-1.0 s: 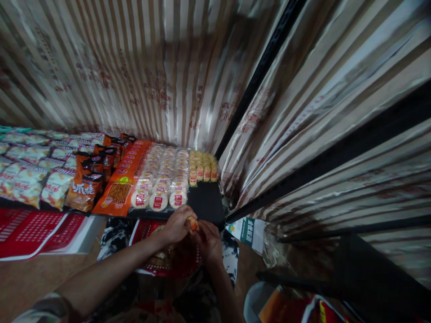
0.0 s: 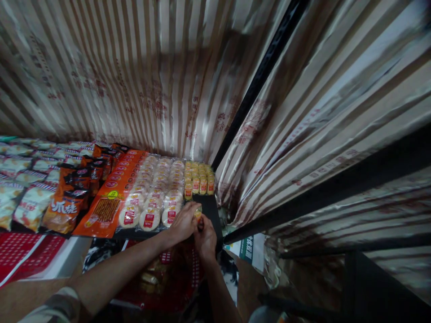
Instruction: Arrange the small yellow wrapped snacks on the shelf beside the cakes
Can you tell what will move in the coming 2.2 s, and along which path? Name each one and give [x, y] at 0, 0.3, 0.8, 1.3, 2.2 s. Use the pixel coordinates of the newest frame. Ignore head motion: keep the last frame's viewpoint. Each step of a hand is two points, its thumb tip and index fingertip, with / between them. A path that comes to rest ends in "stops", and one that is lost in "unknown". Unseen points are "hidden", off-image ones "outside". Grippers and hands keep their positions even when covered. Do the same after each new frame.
small yellow wrapped snack: [199, 218] [199, 206] [200, 189] stops
left hand: [193, 218]/[202, 206] [189, 213]/[195, 198] [187, 213]/[192, 196] stops
right hand: [196, 222]/[198, 214] [197, 209]/[201, 204] [199, 193]/[205, 190] [196, 193]/[202, 190] [196, 194]/[196, 196]

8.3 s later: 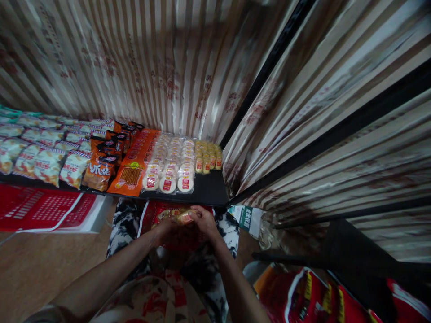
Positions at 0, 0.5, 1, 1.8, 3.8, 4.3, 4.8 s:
small yellow wrapped snack: [185, 217] [190, 212] [192, 209] [207, 190] hidden [215, 165] hidden
left hand: [184, 231]/[187, 226] [188, 217]/[188, 222] [191, 205]/[190, 208] [208, 188]/[207, 192] [206, 179]/[207, 172] stops
right hand: [190, 213]/[190, 209] [195, 204]/[193, 203] [199, 207]/[194, 209] [207, 196]/[208, 189] unknown

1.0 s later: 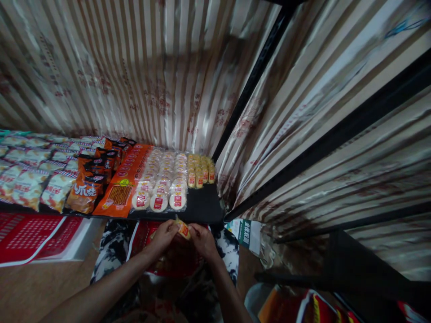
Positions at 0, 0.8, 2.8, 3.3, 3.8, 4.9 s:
small yellow wrapped snack: [183, 230] [199, 207] hidden [207, 179] hidden [207, 179]
left hand: [182, 225]/[181, 228] [199, 205]/[199, 209] [199, 194]/[199, 187] [198, 194]/[199, 186] [199, 194]/[201, 186] [203, 204]/[208, 198]
right hand: [190, 227]/[186, 229] [198, 214]/[200, 206] unknown

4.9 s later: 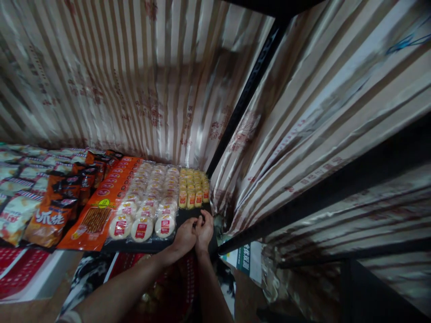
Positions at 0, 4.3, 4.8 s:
right hand: [202, 217]/[200, 212] [153, 273]/[155, 266] [165, 277]/[161, 272]

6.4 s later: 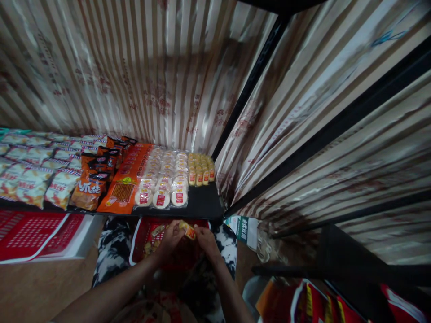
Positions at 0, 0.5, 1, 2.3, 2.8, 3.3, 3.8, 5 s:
small yellow wrapped snack: [188, 231] [195, 220] [201, 208] [214, 182] [214, 178] stops
left hand: [185, 228]/[185, 226] [196, 217]/[195, 215] [201, 205]/[202, 205] [205, 190]/[208, 183] stops
right hand: [196, 225]/[194, 238] [205, 219]/[200, 217] [202, 213]/[203, 206] [214, 186]/[217, 184] [214, 181]/[214, 179] [213, 181]/[213, 178] [213, 182]/[213, 177] [213, 185]/[212, 179]

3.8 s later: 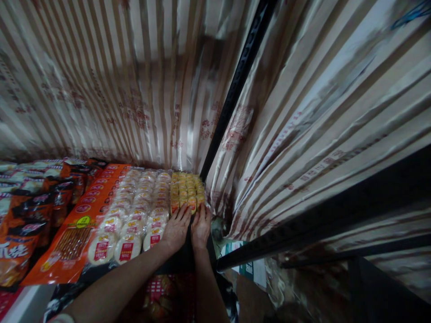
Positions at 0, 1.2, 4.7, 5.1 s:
left hand: [188, 227]/[192, 213] [189, 226]/[193, 213] [126, 301]/[131, 297] [126, 299]/[131, 301]
right hand: [199, 213]/[200, 204] [200, 217]/[200, 206] [147, 307]/[145, 300] [150, 305]/[146, 300]

